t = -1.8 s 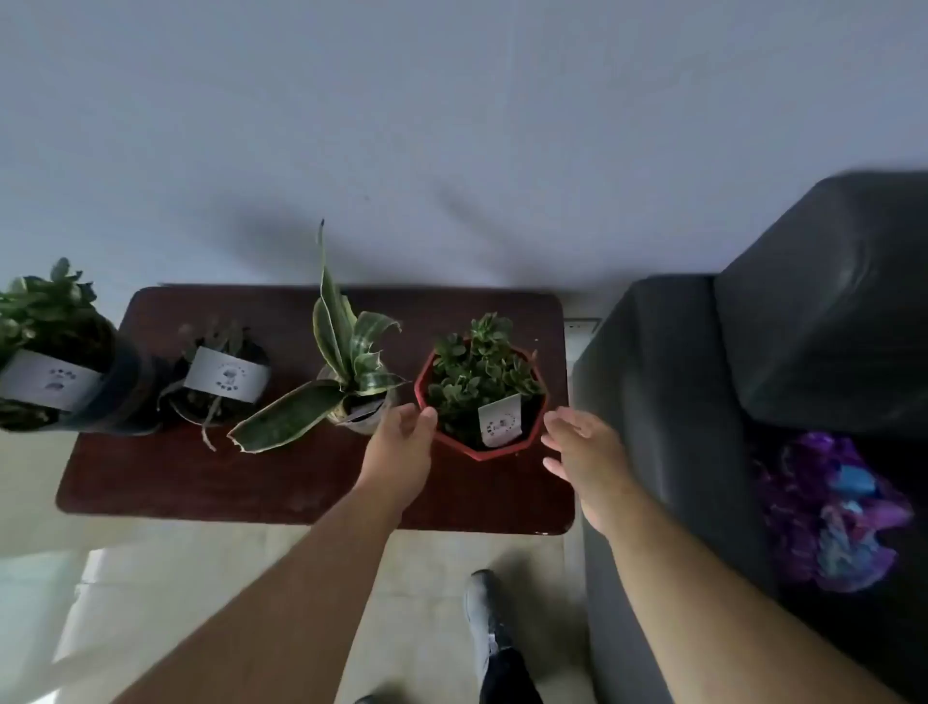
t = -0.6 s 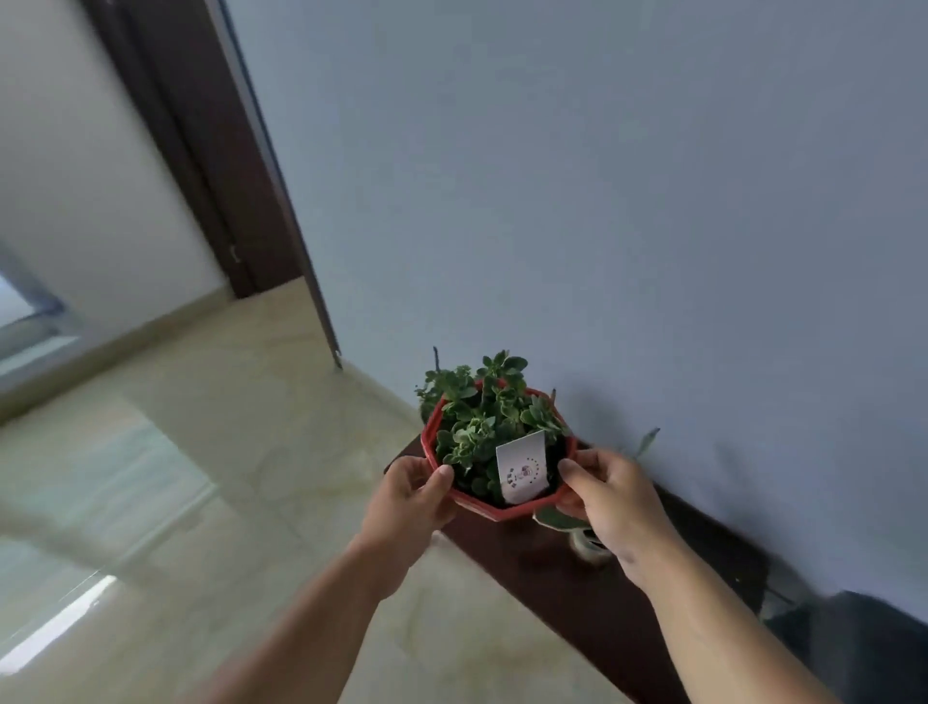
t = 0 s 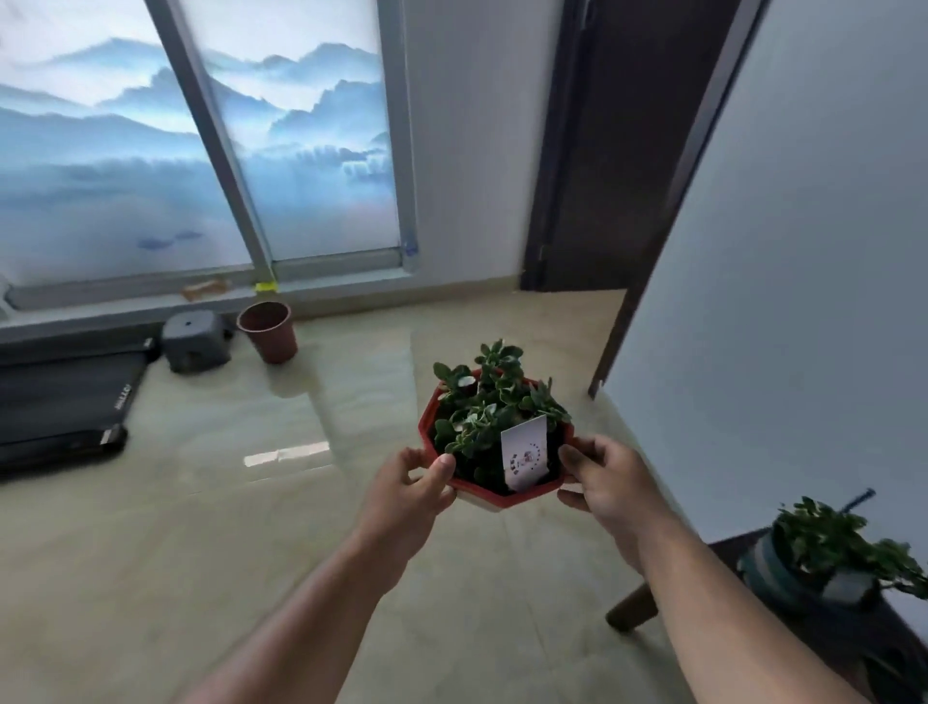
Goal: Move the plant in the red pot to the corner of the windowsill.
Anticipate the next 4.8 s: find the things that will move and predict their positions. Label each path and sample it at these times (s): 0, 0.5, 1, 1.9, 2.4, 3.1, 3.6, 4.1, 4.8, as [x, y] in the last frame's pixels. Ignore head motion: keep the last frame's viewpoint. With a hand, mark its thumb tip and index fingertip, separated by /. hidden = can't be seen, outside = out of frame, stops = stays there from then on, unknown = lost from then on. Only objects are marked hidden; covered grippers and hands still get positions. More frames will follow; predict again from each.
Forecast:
leafy plant in red octagonal pot: [494, 433] [398, 298] [323, 231] [295, 165] [274, 181] [290, 250] [290, 265] [288, 263] [253, 128]
left hand: [448, 455]/[445, 462] [367, 320]/[366, 330] [301, 249]/[303, 257] [280, 179]/[281, 187] [265, 191]/[264, 195] [287, 260]/[286, 262] [292, 274]/[291, 276] [292, 269]/[291, 277] [260, 105]/[257, 108]
right hand: [559, 445]/[553, 450] [444, 305]/[442, 310] [362, 239]/[362, 242] [322, 172]/[322, 174] [298, 186]/[298, 188] [307, 247]/[306, 247] [304, 261]/[303, 260] [301, 254]/[303, 259] [284, 100]/[293, 113]

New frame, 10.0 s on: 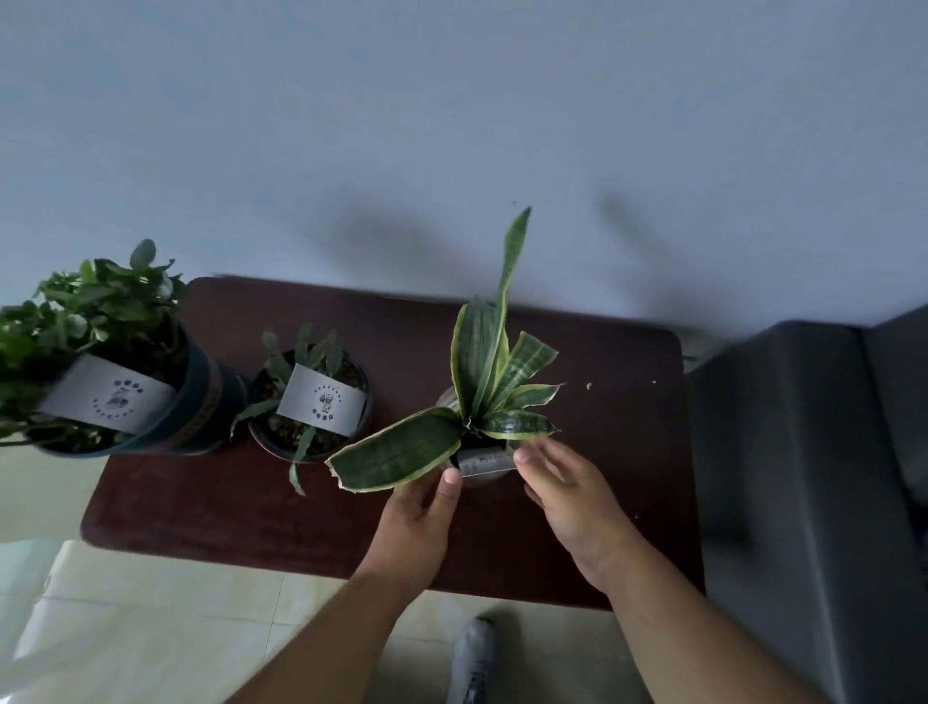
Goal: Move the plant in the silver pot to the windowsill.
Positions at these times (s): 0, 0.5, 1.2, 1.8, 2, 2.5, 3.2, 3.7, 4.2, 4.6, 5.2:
snake plant in silver pot: [474, 433] [205, 365] hidden hidden hidden hidden hidden hidden hidden outside outside
left hand: [459, 471]/[471, 468] outside/[148, 450] unknown
right hand: [516, 449]/[513, 440] [313, 410]/[323, 409] unknown

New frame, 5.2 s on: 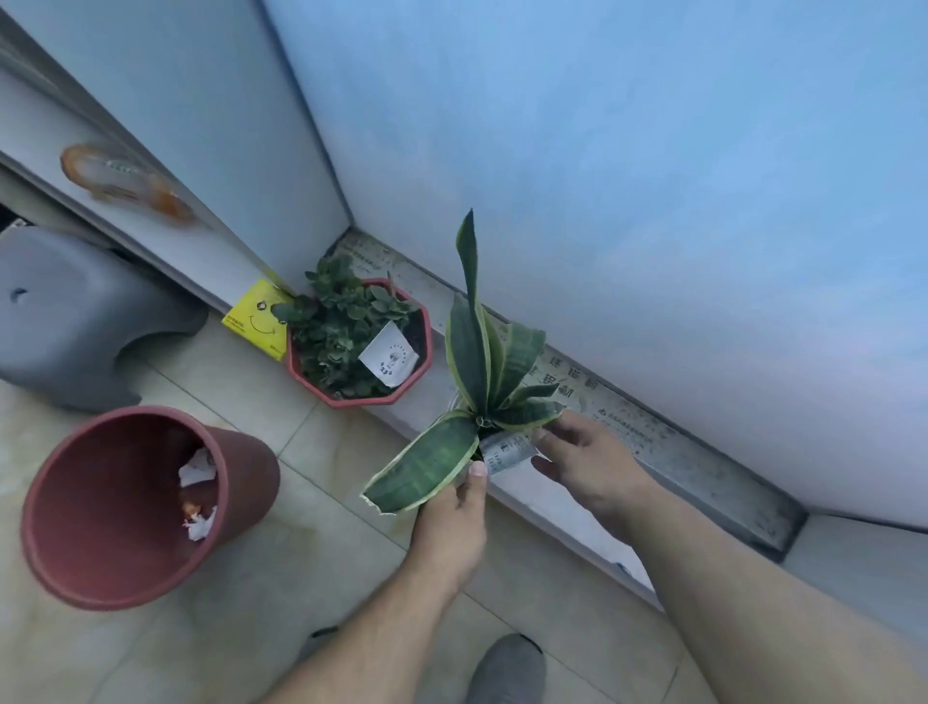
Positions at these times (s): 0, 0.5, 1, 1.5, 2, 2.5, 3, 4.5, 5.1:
snake plant in silver pot: [487, 427] [476, 410] [478, 415] [470, 432] stops
left hand: [480, 459]/[479, 445] [471, 443]/[465, 433] [476, 448]/[478, 442] [505, 529]/[486, 470] unknown
right hand: [534, 432]/[521, 437] [518, 416]/[515, 426] [522, 422]/[509, 426] [645, 508]/[628, 484] unknown

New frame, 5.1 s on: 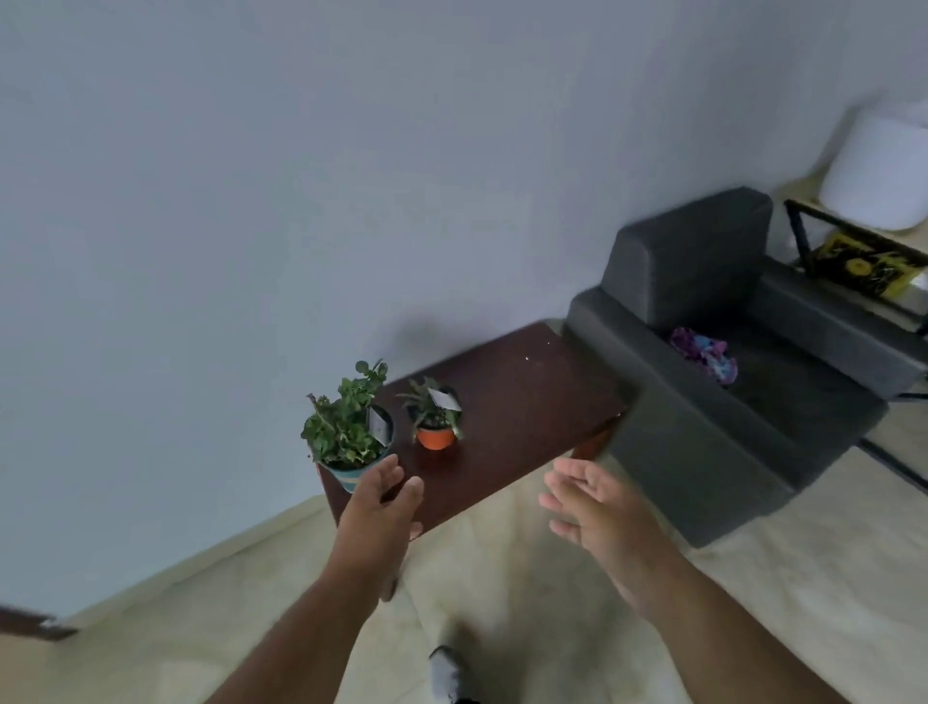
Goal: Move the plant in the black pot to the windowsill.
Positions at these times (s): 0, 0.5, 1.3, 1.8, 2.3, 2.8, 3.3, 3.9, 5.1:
small cactus in black and orange pot: [434, 418] [434, 418] [434, 418] [441, 402] [443, 314] [357, 305] [89, 687] hidden hidden
left hand: [415, 478]/[396, 454] [422, 402]/[406, 392] [438, 421]/[436, 423] [439, 410]/[441, 411] [442, 323]/[445, 325] [364, 317]/[361, 313] outside unknown
right hand: [550, 471]/[553, 458] [503, 377]/[503, 375] [461, 383]/[460, 384] [459, 379]/[454, 382] [467, 290]/[468, 304] [390, 262]/[396, 283] [152, 562]/[212, 550] unknown

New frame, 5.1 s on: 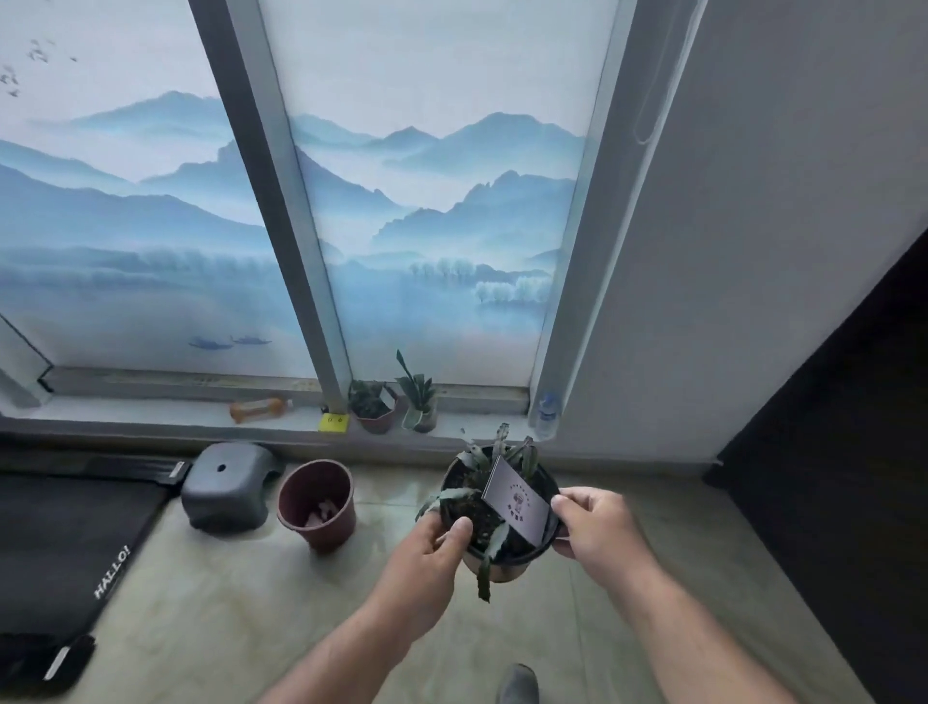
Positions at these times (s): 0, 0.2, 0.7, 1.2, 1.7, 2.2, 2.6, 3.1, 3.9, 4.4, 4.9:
small cactus in black and orange pot: [499, 508] [511, 431] [482, 356] [472, 365] [465, 404] [463, 405] [465, 401] [465, 401] hidden hidden hidden
left hand: [466, 524]/[478, 518] [488, 443]/[496, 440] [465, 363]/[469, 361] [462, 377]/[463, 372] [459, 412]/[459, 411] [458, 419]/[458, 419] [459, 366]/[453, 366] [493, 230]/[488, 224] [701, 351]/[733, 340] unknown
right hand: [553, 509]/[554, 532] [554, 432]/[553, 456] [513, 362]/[508, 372] [494, 370]/[482, 366] [484, 404]/[476, 404] [480, 404]/[474, 405] [488, 364]/[491, 370] [531, 234]/[537, 243] [772, 436]/[802, 459] unknown

